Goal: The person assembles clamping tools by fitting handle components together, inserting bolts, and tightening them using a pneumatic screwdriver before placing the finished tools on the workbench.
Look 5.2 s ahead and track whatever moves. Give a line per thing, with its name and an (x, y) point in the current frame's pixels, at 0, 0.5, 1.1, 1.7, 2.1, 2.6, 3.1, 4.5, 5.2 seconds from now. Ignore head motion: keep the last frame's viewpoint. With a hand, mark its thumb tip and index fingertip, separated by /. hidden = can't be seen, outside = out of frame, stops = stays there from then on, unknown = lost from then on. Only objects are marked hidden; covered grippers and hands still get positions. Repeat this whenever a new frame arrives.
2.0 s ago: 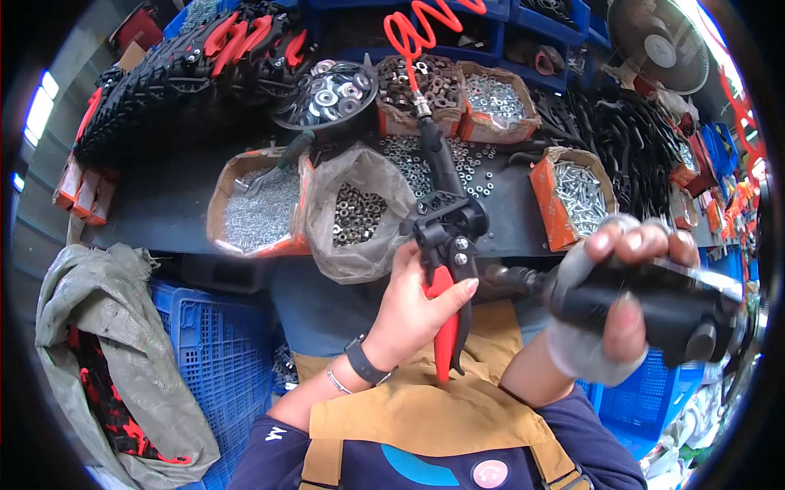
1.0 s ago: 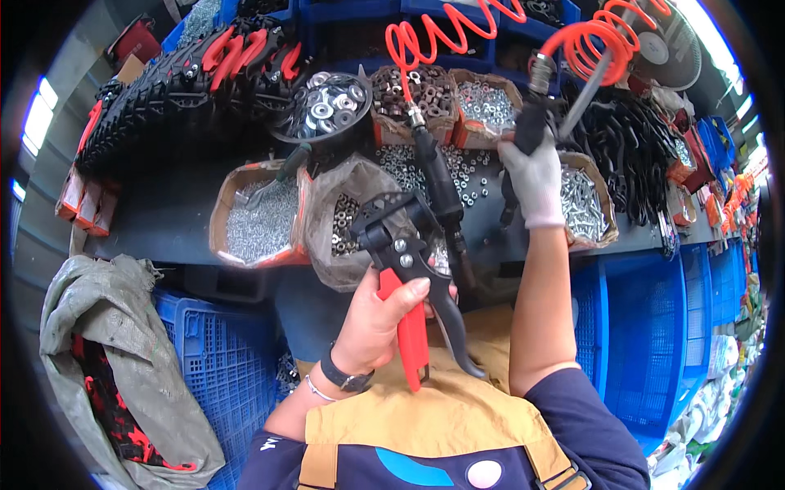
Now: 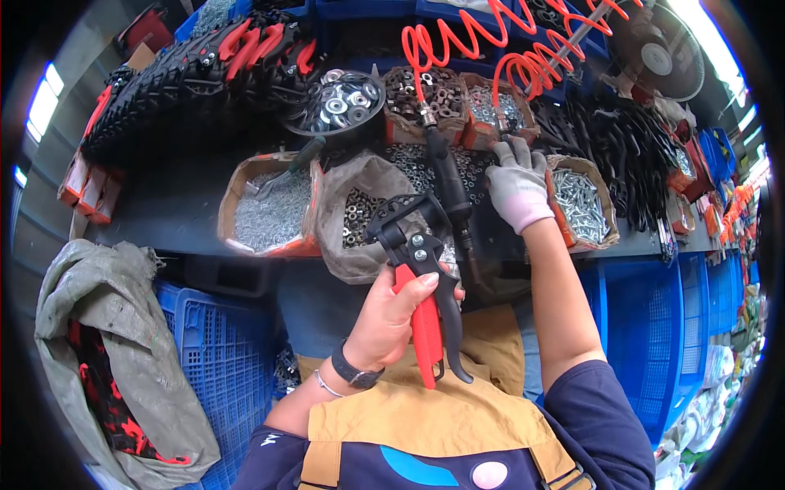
red and black clamping tool: (420, 260) (424, 260) (424, 262) (421, 258) (438, 263) (443, 267) (432, 255) hidden (119, 68)
black pneumatic screwdriver with long socket: (446, 174) (446, 174) (446, 174) (608, 205) (617, 319) (646, 351) (643, 333) (458, 174) (458, 174)
left hand: (431, 273)/(441, 262) (434, 274)/(444, 265) (434, 280)/(440, 262) (437, 281)/(417, 260) (458, 288)/(440, 258) (462, 294)/(450, 270) (453, 275)/(437, 255) (77, 143)/(71, 139) (125, 85)/(114, 84)
right hand: (494, 183)/(494, 178) (492, 163)/(483, 154) (494, 164)/(491, 157) (605, 225)/(607, 116) (581, 354)/(665, 244) (637, 402)/(716, 298) (638, 349)/(700, 257) (447, 277)/(458, 292) (482, 325)/(480, 319)

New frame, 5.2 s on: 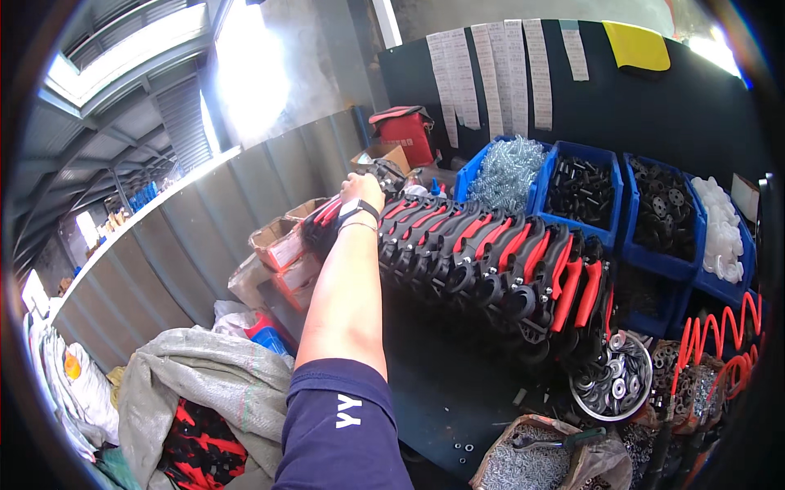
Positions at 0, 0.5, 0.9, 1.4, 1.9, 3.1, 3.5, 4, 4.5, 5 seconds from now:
red and black clamping tool: (383, 175) (377, 180) (356, 196) (356, 196) (356, 196) (356, 196) (356, 196) (356, 196) hidden hidden
clamping tool body with red handle: hidden hidden hidden hidden hidden hidden hidden hidden (209, 460) (517, 435)
left hand: (378, 194)/(364, 181) (384, 194)/(365, 185) (260, 172)/(255, 171) (185, 453)/(181, 441) (268, 263)/(271, 262) (291, 219)/(289, 220) (162, 378)/(167, 381) (192, 407)/(184, 392) (242, 484)/(242, 462) (487, 460)/(479, 449)

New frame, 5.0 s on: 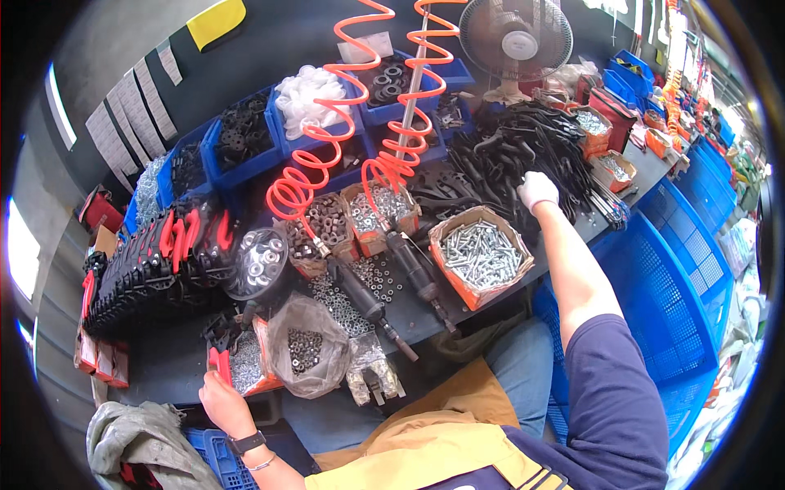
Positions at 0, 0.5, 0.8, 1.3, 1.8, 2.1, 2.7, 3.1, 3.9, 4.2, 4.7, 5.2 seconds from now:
curved black lever handle: hidden (282, 361) (217, 390) (267, 395) (314, 380) (289, 346) (313, 326) (335, 358) (342, 359) (344, 363) (342, 359) (366, 356)
left hand: (213, 376)/(207, 373) (242, 346)/(230, 324) (212, 383)/(179, 370) (249, 379)/(233, 355) (297, 351)/(296, 335) (287, 353)/(282, 333) (276, 344)/(276, 323) (320, 349)/(325, 347) (329, 341)/(333, 341) (329, 340)/(331, 339) (316, 329)/(310, 327) (239, 346)/(218, 342)
right hand: (518, 184)/(525, 182) (312, 353)/(299, 346) (302, 356)/(305, 353) (302, 349)/(304, 342) (291, 343)/(290, 340) (293, 348)/(290, 335) (306, 339)/(298, 313) (310, 339)/(309, 323) (319, 334)/(322, 326) (321, 335)/(323, 329) (323, 325)/(323, 325) (340, 330)/(344, 321)

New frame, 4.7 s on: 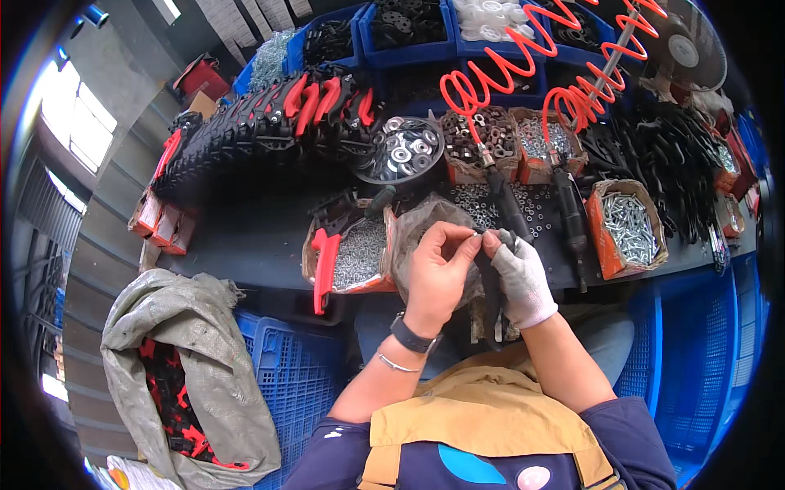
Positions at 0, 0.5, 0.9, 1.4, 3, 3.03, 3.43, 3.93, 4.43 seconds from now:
clamping tool body with red handle: (329, 239) (334, 233) (339, 228) (512, 287) (582, 302) (582, 302) (580, 305) (555, 303) (541, 333)
curved black lever handle: (489, 282) (523, 287) (517, 309) (559, 327) (590, 341) (591, 341) (595, 347) (577, 350) (548, 398)
left hand: (479, 239)/(471, 234) (374, 231)/(347, 220) (368, 245)/(344, 229) (527, 301)/(519, 277) (599, 317)/(589, 289) (600, 318)/(590, 289) (592, 313)/(584, 293) (547, 294)/(560, 292) (529, 325)/(564, 313)
right hand: (487, 237)/(480, 238) (512, 248)/(509, 241) (504, 276)/(507, 271) (550, 293)/(542, 284) (588, 313)/(582, 293) (588, 314)/(583, 292) (605, 314)/(606, 305) (647, 232)/(640, 211) (582, 333)/(589, 312)

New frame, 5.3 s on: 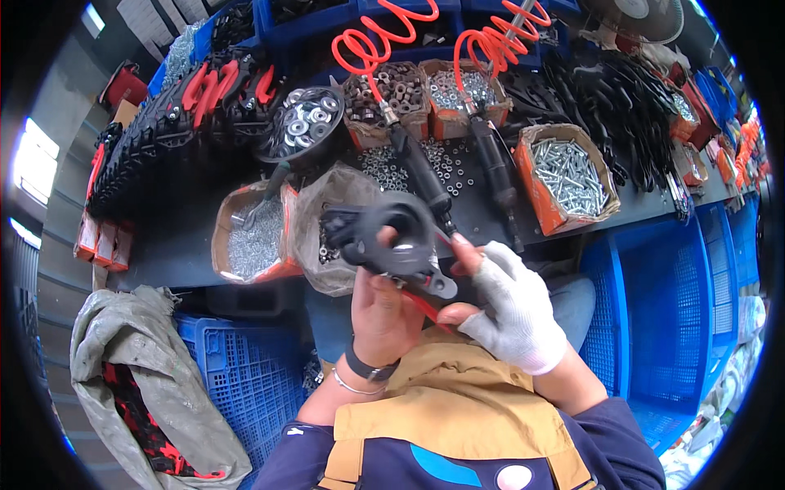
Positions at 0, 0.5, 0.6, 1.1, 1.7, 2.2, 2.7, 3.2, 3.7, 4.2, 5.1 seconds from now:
black pneumatic screwdriver with short socket: (493, 165) (495, 147) (575, 140) (581, 333) (563, 348) (561, 352) (558, 327) (595, 360) (576, 364) (590, 398) (580, 373)
clamping tool body with red handle: (399, 260) (377, 259) (396, 265) (436, 280) (450, 287) (450, 288) (454, 288) (450, 283) (458, 289) (449, 288) (448, 283)
curved black lever handle: (436, 338) (412, 313) (421, 319) (458, 337) (469, 344) (470, 349) (474, 351) (464, 339) (475, 349) (467, 345) (469, 341)
left hand: (375, 277)/(400, 230) (387, 268)/(390, 244) (413, 278)/(395, 248) (462, 293)/(447, 266) (473, 301)/(459, 265) (474, 303)/(461, 263) (478, 303)/(465, 271) (470, 298)/(452, 267) (479, 310)/(466, 275) (469, 301)/(460, 272) (465, 296)/(456, 273)
right hand: (446, 317)/(454, 244) (498, 168)/(524, 118) (553, 164)/(599, 110) (516, 383)/(585, 266) (512, 348)/(597, 245) (521, 338)/(607, 237) (513, 304)/(586, 219) (624, 368)/(699, 233) (556, 334)/(639, 231) (624, 395)/(710, 275) (610, 354)/(683, 243)

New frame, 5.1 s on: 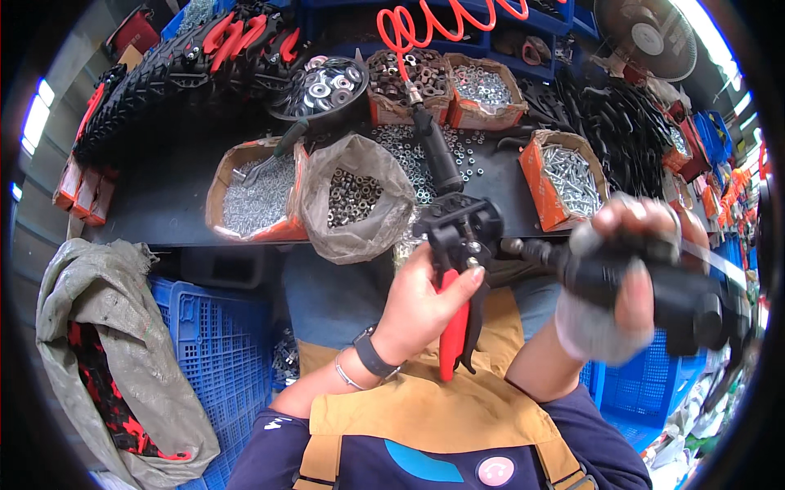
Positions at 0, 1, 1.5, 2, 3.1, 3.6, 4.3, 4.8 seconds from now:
black pneumatic screwdriver with short socket: (644, 292) (494, 131) (494, 131) (494, 131) (494, 131) (504, 114) (608, 251) (547, 128)
black pneumatic screwdriver with long socket: (435, 151) (430, 124) (612, 277) (621, 217) (422, 149) stops
clamping tool body with red handle: (457, 260) (374, 222) (420, 252) (416, 250) (389, 251) (399, 228) (452, 245) (403, 231)
curved black lever handle: (473, 318) (411, 277) (439, 309) (443, 308) (390, 322) (433, 289) (468, 315) (432, 289)
left hand: (474, 273)/(464, 251) (383, 228)/(382, 211) (443, 267)/(424, 235) (437, 267)/(423, 236) (361, 246)/(426, 243) (424, 247)/(425, 225) (476, 278)/(460, 246) (429, 252)/(403, 215)
right hand: (638, 305)/(688, 219) (436, 164)/(459, 112) (616, 311)/(654, 138) (595, 219)/(620, 109) (438, 258)/(420, 230) (510, 147)/(539, 107) (564, 296)/(637, 209) (518, 127)/(542, 98)

